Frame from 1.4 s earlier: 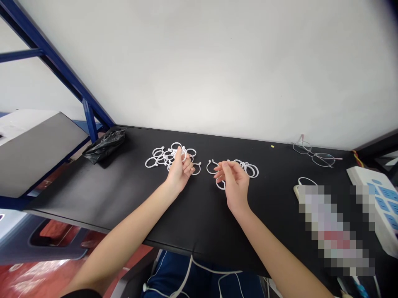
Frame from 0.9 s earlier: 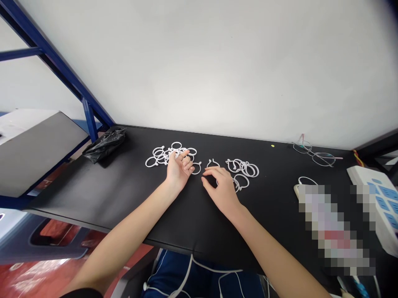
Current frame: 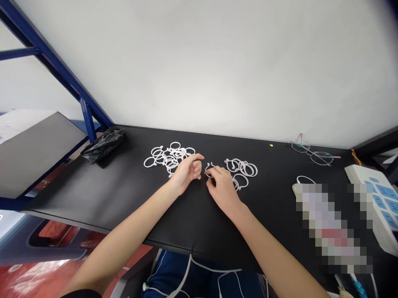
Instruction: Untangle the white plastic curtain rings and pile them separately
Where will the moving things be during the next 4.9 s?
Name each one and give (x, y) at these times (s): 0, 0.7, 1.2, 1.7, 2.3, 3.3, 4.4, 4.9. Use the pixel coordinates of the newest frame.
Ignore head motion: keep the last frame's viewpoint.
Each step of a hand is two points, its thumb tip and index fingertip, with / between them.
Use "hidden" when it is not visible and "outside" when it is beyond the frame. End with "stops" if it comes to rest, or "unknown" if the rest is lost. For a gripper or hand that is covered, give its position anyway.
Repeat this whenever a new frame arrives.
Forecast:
white plastic curtain ring: (210, 169) (213, 166) (219, 165) (218, 158) (211, 166) (204, 171) (199, 175) (194, 168)
left hand: (200, 154)/(203, 159) (213, 169)/(208, 177) (211, 164)/(209, 168) (209, 160)/(212, 162) (211, 165)/(215, 164) (201, 167)/(205, 174) (198, 171)/(199, 180) (197, 159)/(196, 175)
right hand: (213, 177)/(204, 176) (212, 170)/(209, 173) (219, 165)/(216, 163) (218, 168)/(214, 163) (207, 173)/(204, 180) (209, 172)/(209, 179) (206, 178)/(207, 186) (207, 183)/(213, 198)

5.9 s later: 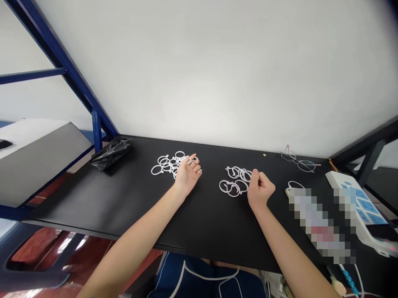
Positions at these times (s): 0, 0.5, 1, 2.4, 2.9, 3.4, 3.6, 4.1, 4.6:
white plastic curtain ring: (225, 186) (225, 186) (224, 187) (216, 176) (218, 181) stops
left hand: (191, 156)/(195, 156) (194, 156)/(204, 159) (226, 196)/(227, 190) (220, 173)/(223, 172) (223, 178)/(223, 186) (219, 179)/(218, 187) (220, 181)/(219, 188) (221, 181)/(220, 188) (222, 179)/(220, 188)
right hand: (254, 171)/(259, 189) (253, 171)/(257, 189) (253, 172)/(256, 190) (223, 183)/(223, 181) (223, 182)/(224, 181) (223, 183)/(229, 195) stops

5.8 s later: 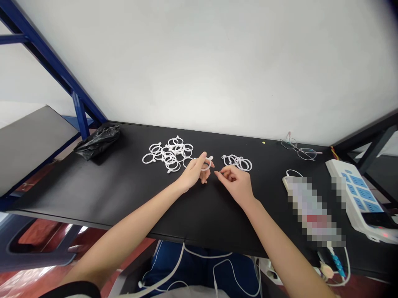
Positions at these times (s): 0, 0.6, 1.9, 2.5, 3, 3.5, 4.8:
white plastic curtain ring: (206, 164) (202, 161) (190, 155) (187, 152) hidden hidden hidden
white plastic curtain ring: (227, 173) (227, 173) (227, 173) (227, 173) (229, 175) (227, 164) (219, 174)
left hand: (207, 152)/(213, 168) (203, 152)/(209, 162) (202, 149)/(198, 158) (185, 143)/(199, 151) (191, 145)/(197, 152) (202, 152)/(204, 157) (221, 171)/(220, 173)
right hand: (217, 173)/(221, 176) (215, 177)/(215, 176) (223, 173)/(218, 174) (225, 172)/(219, 173) (225, 171)/(219, 173) (226, 168)/(227, 166) (220, 172)/(222, 166)

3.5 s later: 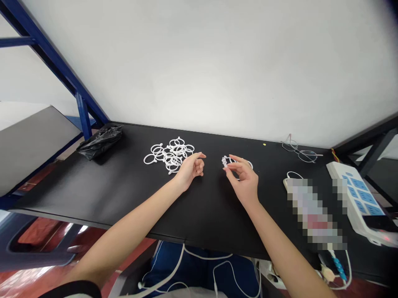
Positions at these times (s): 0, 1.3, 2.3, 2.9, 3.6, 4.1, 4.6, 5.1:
white plastic curtain ring: (228, 165) (220, 175) stops
left hand: (203, 153)/(205, 158) (222, 172)/(221, 174) (223, 173)/(221, 176) (223, 173)/(224, 174) (224, 172)/(227, 171) stops
right hand: (227, 169)/(228, 168) (221, 173)/(223, 167) stops

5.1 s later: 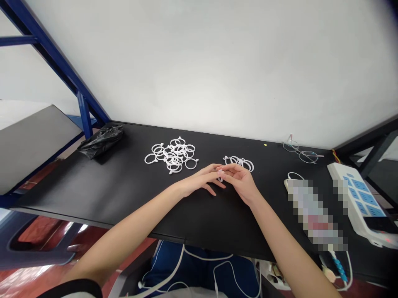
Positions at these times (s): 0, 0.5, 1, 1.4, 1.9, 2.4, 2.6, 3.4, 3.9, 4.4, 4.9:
white plastic curtain ring: (221, 176) (219, 175) (221, 177) (221, 180) (221, 179) (222, 179) (222, 180) (219, 173) (193, 157) (189, 154) hidden
left hand: (225, 171)/(228, 168) (223, 170)/(225, 169) (226, 185)/(227, 175) (228, 191)/(226, 177) (227, 188)/(228, 180) (228, 189)/(228, 183) (228, 189)/(229, 182) (225, 181)/(223, 169) (198, 154)/(198, 151) (185, 150)/(198, 151) (188, 149)/(199, 151)
right hand: (222, 175)/(222, 170) (223, 175)/(222, 169) (222, 177)/(224, 173) (221, 176)/(224, 173) (221, 176)/(225, 173) (221, 175)/(225, 174) (221, 176)/(226, 175) (228, 167)/(227, 169) stops

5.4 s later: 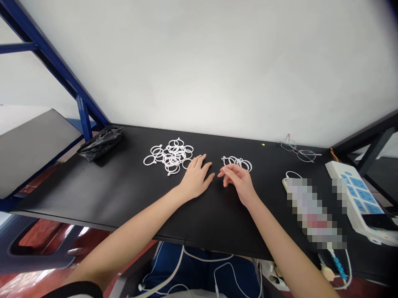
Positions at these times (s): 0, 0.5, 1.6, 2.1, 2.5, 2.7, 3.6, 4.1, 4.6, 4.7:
left hand: (213, 173)/(213, 165) (211, 173)/(209, 162) (206, 171)/(213, 169) (203, 174)/(215, 171) (200, 175)/(216, 171) (201, 174)/(216, 171) (204, 173)/(215, 173) stops
right hand: (223, 167)/(222, 172) (220, 170)/(220, 174) (219, 170)/(220, 174) (219, 170)/(219, 174) (218, 171)/(219, 175) stops

